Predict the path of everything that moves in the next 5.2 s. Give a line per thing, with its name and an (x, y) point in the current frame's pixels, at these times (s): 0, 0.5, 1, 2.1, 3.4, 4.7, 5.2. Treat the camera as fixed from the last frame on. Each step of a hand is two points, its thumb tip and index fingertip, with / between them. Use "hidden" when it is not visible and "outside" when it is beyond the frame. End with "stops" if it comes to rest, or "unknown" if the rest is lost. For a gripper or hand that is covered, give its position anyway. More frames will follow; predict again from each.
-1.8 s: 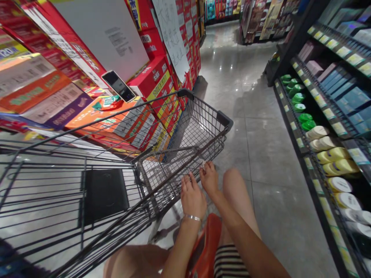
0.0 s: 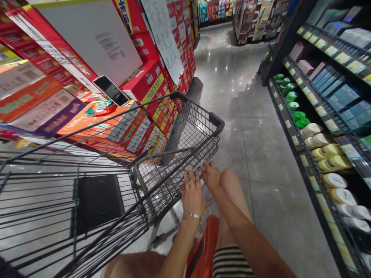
left hand: (196, 192)/(196, 172) (196, 192)/(197, 171) (196, 192)/(197, 171) (198, 195)/(197, 173) (199, 179)/(192, 164) (197, 184)/(193, 165) (195, 184)/(194, 166)

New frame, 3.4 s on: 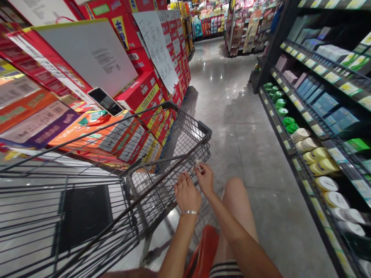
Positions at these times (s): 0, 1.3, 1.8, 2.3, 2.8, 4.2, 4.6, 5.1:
small white wipe: (198, 166) (197, 173) (198, 172) (210, 163) (205, 169) (202, 169) (210, 167) (213, 164)
left hand: (191, 187)/(185, 172) (189, 192)/(186, 173) (188, 193)/(187, 174) (191, 196)/(187, 177) (192, 198)/(187, 178) (190, 199)/(186, 178) (192, 202)/(188, 182) (190, 203)/(188, 182)
right hand: (196, 168)/(195, 166) (196, 168)/(199, 169) (195, 168)/(200, 170) (206, 165)/(208, 164) (203, 170)/(201, 169) (203, 172)/(201, 169) (210, 171)/(209, 168) (212, 165)/(212, 164)

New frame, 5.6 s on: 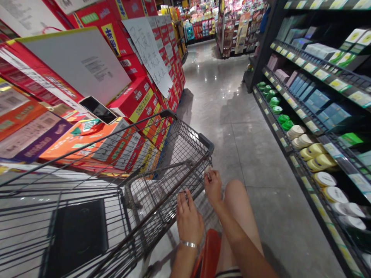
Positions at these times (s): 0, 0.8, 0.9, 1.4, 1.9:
right hand: (206, 174)/(204, 172) (208, 174)/(207, 171) (205, 173)/(206, 173) (205, 173)/(208, 171) (208, 173)/(211, 174)

